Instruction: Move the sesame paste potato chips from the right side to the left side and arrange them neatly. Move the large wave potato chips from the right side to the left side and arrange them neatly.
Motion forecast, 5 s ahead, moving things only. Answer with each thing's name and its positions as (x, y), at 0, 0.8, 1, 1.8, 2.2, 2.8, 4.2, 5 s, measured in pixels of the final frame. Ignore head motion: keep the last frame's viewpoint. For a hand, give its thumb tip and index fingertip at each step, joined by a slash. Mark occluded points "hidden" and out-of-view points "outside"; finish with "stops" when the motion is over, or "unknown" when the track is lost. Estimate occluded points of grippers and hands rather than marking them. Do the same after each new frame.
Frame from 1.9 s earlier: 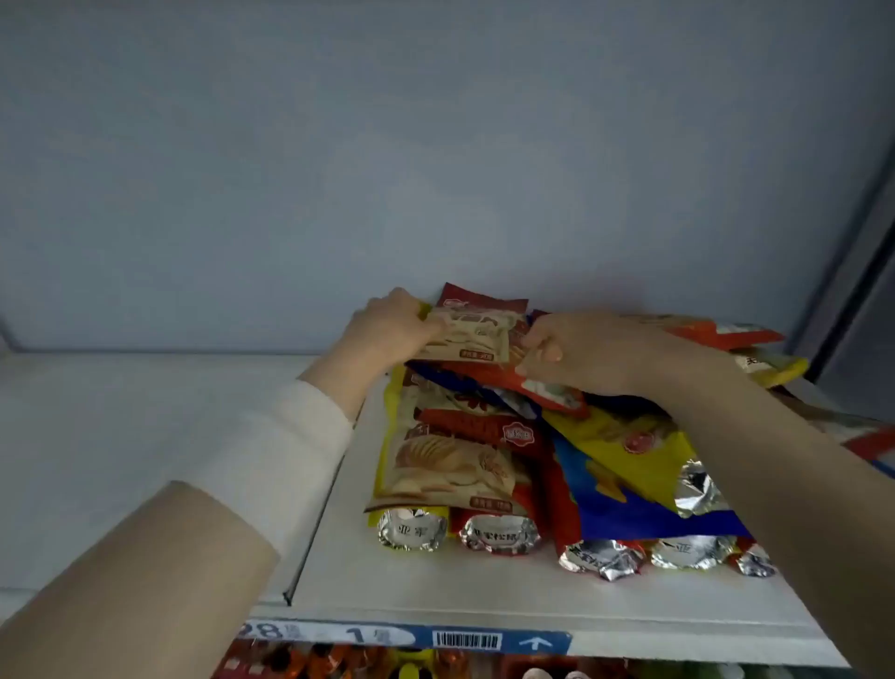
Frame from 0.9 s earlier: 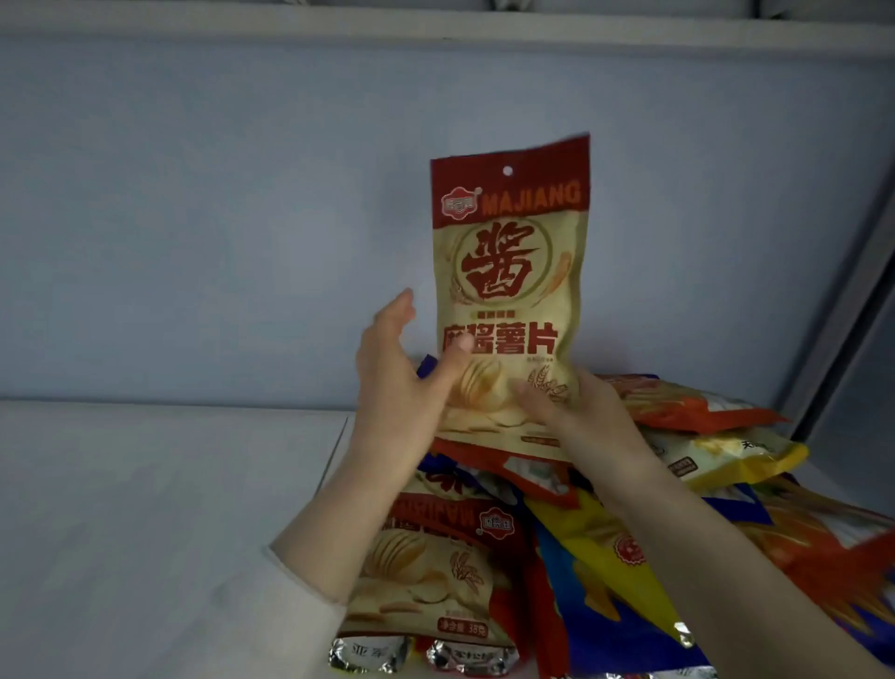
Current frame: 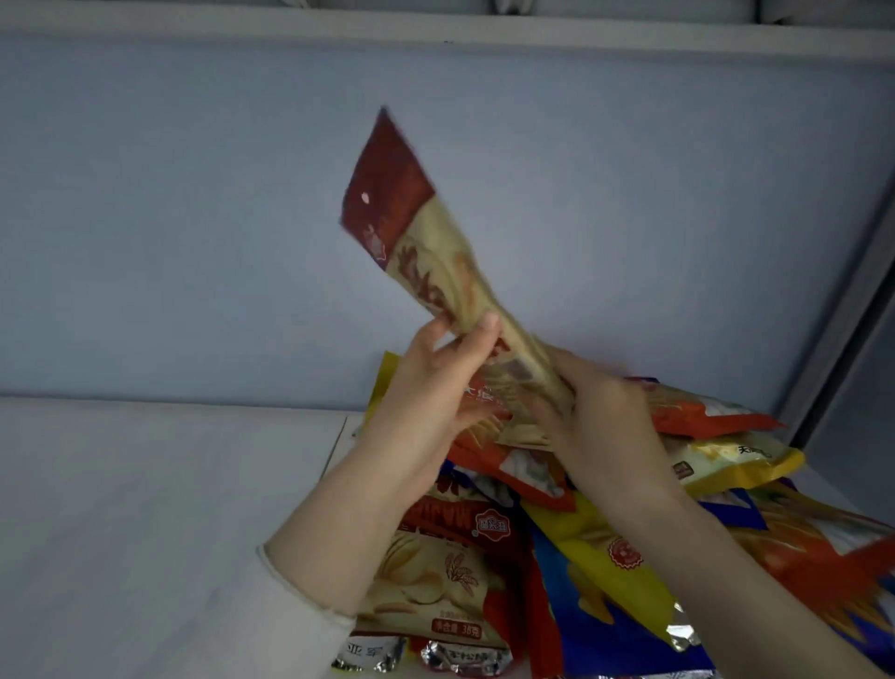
beige and red sesame paste chip bag: (454, 280) (121, 394) outside outside outside outside hidden hidden
orange large wave chip bag: (685, 412) (685, 412) hidden hidden hidden hidden (678, 411) (663, 358)
left hand: (502, 308)/(482, 313) (121, 385)/(141, 383) outside outside outside outside (651, 381)/(603, 376) (614, 327)/(607, 312)
right hand: (518, 386)/(517, 332) (185, 544)/(195, 474) outside/(8, 488) outside outside outside (724, 437)/(734, 394) (730, 363)/(756, 329)

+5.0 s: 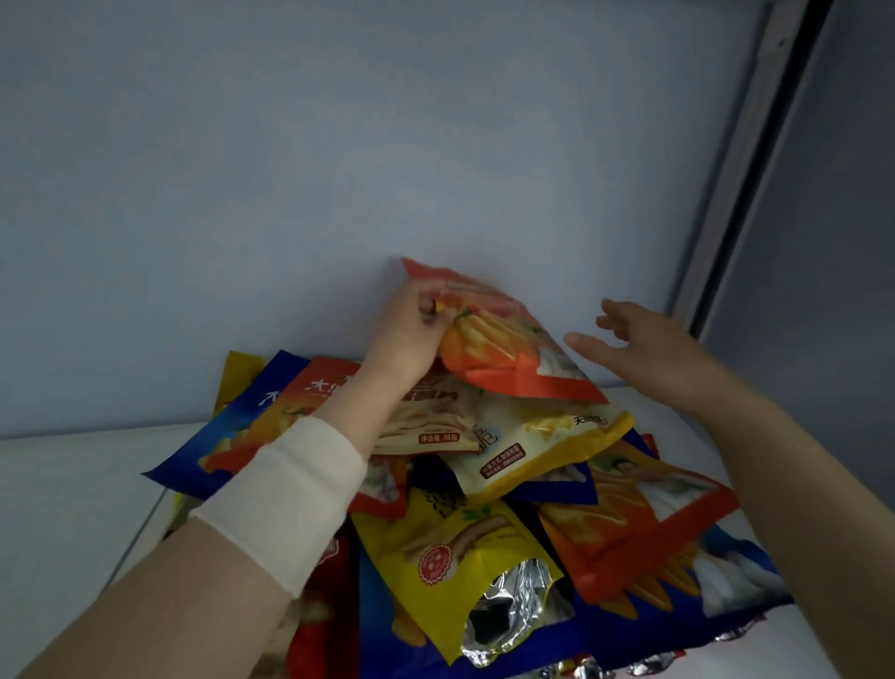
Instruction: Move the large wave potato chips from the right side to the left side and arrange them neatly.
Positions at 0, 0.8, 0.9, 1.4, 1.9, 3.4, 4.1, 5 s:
orange large wave chip bag: (492, 333) (266, 199) (259, 226) (392, 170) (106, 241) outside outside outside
left hand: (452, 302)/(450, 286) (390, 226)/(382, 216) (367, 240)/(371, 232) (393, 258)/(371, 197) (343, 255)/(343, 236) outside outside outside
right hand: (556, 333)/(593, 291) (387, 367)/(391, 294) (440, 327)/(482, 247) (480, 299)/(483, 281) (291, 468)/(308, 312) outside outside outside

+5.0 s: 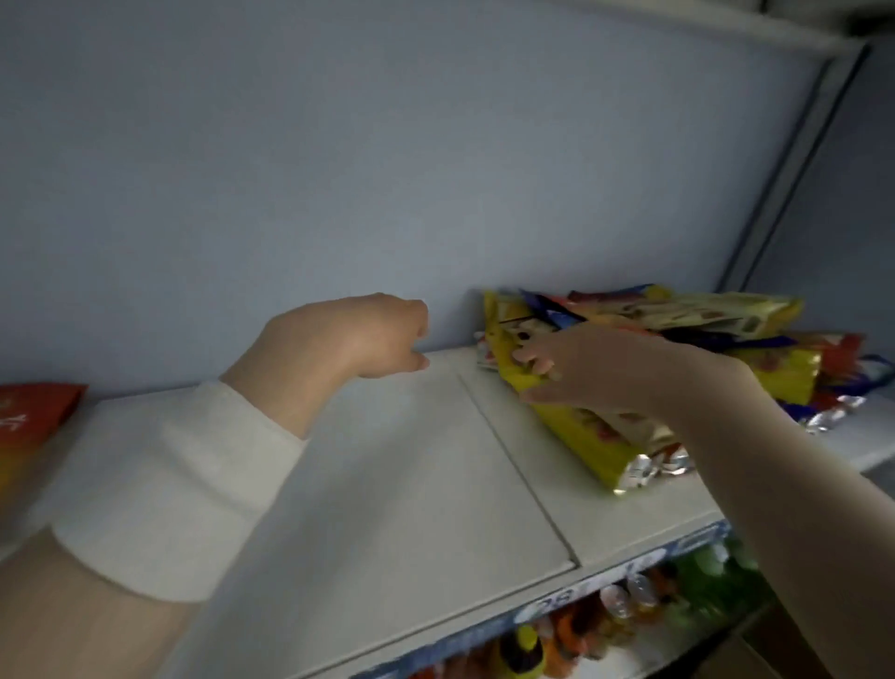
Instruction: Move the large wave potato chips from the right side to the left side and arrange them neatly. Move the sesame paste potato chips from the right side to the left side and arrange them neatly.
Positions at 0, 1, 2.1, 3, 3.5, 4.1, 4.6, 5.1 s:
beige and red sesame paste chip bag: hidden (637, 320) (621, 313) (701, 203) (716, 201) (622, 236) (423, 324) (34, 455)
left hand: (433, 356)/(423, 327) (673, 288)/(612, 292) (650, 295)/(607, 304) (790, 182)/(717, 178) (766, 182)/(734, 188) (683, 222)/(660, 219) (480, 297)/(459, 300) outside
right hand: (511, 390)/(503, 349) (753, 293)/(733, 280) (727, 288)/(706, 293) (791, 246)/(745, 229) (801, 243)/(785, 235) (776, 287)/(722, 263) (624, 363)/(565, 326) (153, 501)/(130, 432)

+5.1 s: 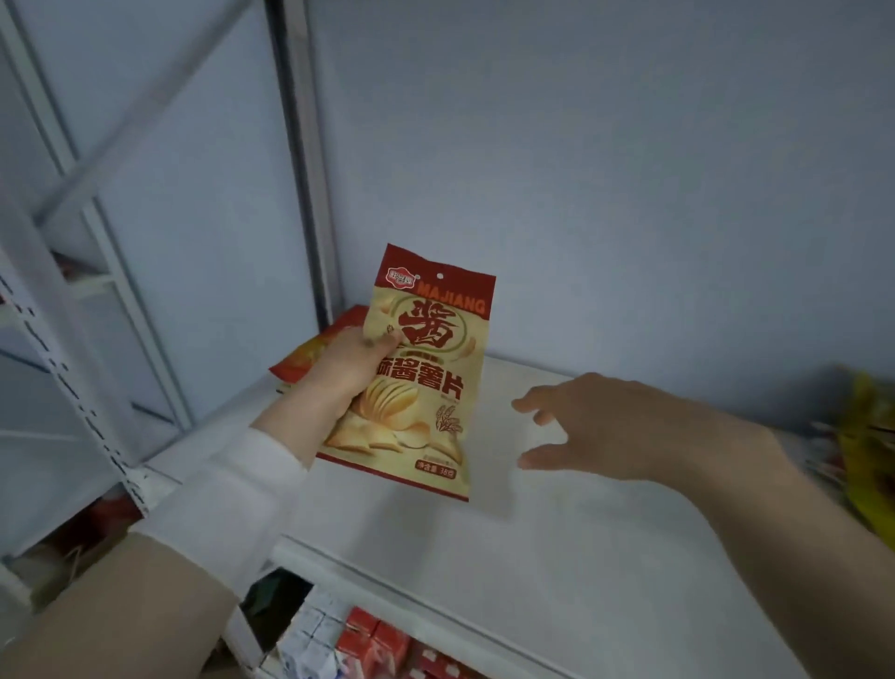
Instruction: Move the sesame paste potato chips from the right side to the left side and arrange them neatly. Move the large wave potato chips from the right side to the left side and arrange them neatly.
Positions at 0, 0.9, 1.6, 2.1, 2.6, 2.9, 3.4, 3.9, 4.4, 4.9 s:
beige and red sesame paste chip bag: (417, 372) (384, 347) (378, 325) stops
left hand: (405, 324)/(409, 336) (362, 312)/(349, 312) (644, 415)/(644, 379) outside outside outside outside outside outside outside
right hand: (504, 453)/(494, 391) (399, 350)/(420, 330) (701, 470)/(718, 427) outside outside outside outside unknown

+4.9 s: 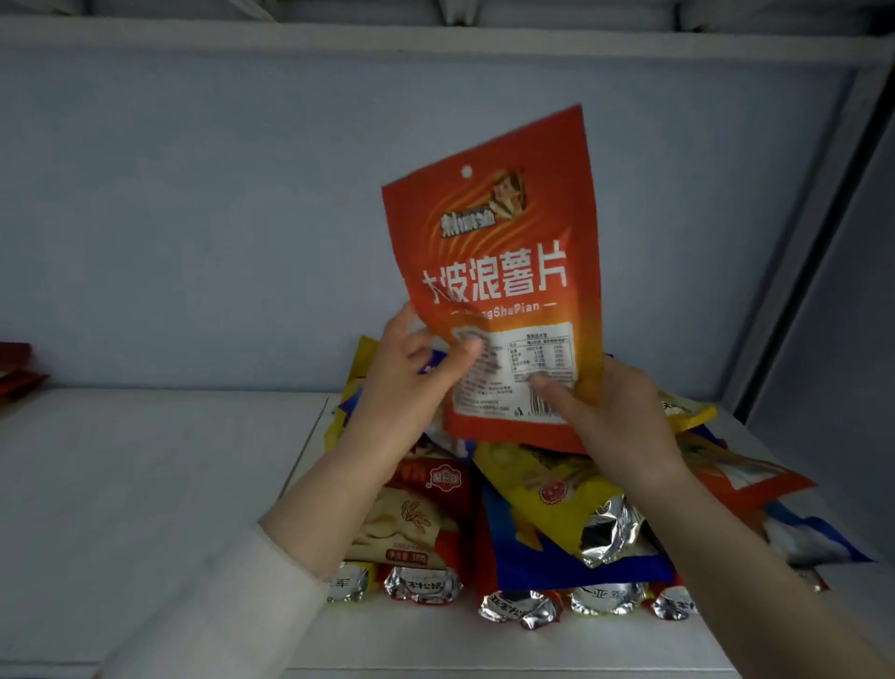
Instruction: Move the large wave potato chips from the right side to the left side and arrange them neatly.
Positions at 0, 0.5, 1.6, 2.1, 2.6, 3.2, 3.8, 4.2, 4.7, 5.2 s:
orange large wave chip bag: (506, 287) (219, 332) outside outside outside stops
blue large wave chip bag: (403, 357) (403, 357) (403, 357) (403, 357) (403, 357) (438, 398) (420, 335) (428, 335) (417, 336) (457, 311)
left hand: (491, 327)/(466, 294) (254, 298)/(322, 324) (18, 408)/(11, 395) (16, 390)/(29, 369) (261, 409)/(281, 375) (434, 395)/(401, 385) (369, 333)/(378, 332) (357, 336)/(364, 323) (429, 303)/(429, 302) (374, 317)/(367, 298)
right hand: (531, 371)/(528, 348) (249, 478)/(271, 364) outside/(30, 367) (23, 421)/(70, 385) (275, 449)/(314, 403) (481, 422)/(495, 376) (476, 369)/(508, 338) (444, 368)/(440, 385) (418, 447)/(422, 352) (477, 377)/(481, 370)

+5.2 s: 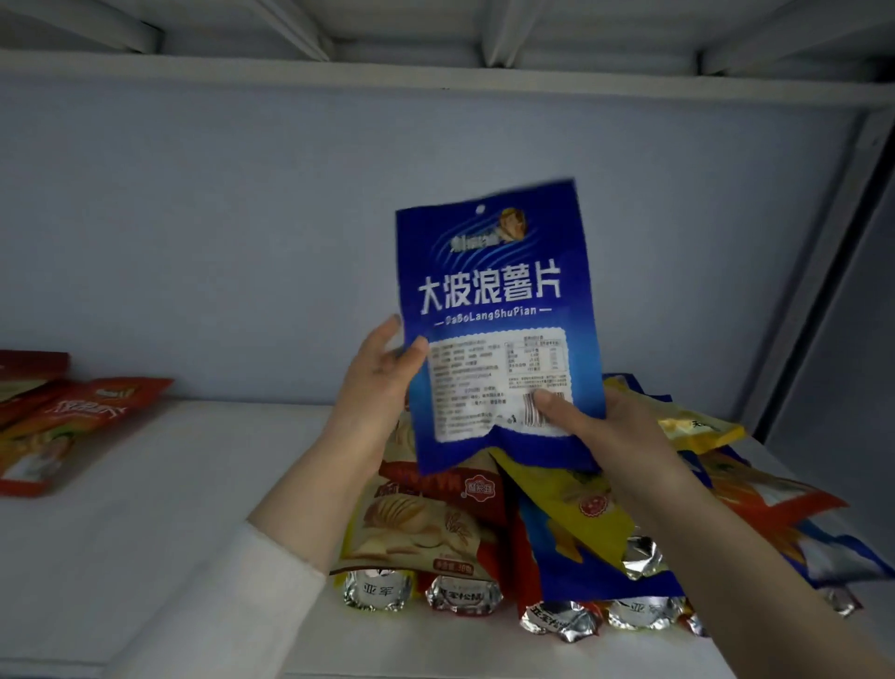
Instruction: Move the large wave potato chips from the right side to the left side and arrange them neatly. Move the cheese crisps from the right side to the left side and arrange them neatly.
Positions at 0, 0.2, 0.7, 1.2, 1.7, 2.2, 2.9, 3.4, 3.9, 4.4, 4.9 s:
blue large wave chip bag: (499, 329) (469, 304) (362, 366) (120, 361) (30, 409) outside hidden hidden hidden hidden hidden
yellow cheese crisps bag: (674, 423) (674, 423) (674, 423) hidden hidden hidden hidden (632, 423) (617, 415) (595, 340) (530, 342)
left hand: (431, 334)/(418, 316) (485, 344)/(477, 320) (347, 360)/(357, 364) (102, 342)/(106, 345) (34, 393)/(27, 390) (42, 383)/(58, 356) (451, 424)/(450, 397) (583, 406)/(553, 414) (576, 384)/(563, 363) (540, 332)/(548, 318) (565, 313)/(550, 300)
right hand: (531, 391)/(530, 385) (499, 385)/(501, 361) (378, 455)/(368, 435) (183, 418)/(198, 379) (28, 401)/(64, 377) (56, 412)/(93, 378) (478, 439)/(499, 395) (670, 418)/(680, 386) (675, 410)/(683, 397) (645, 356)/(633, 358) (525, 454)/(527, 357)

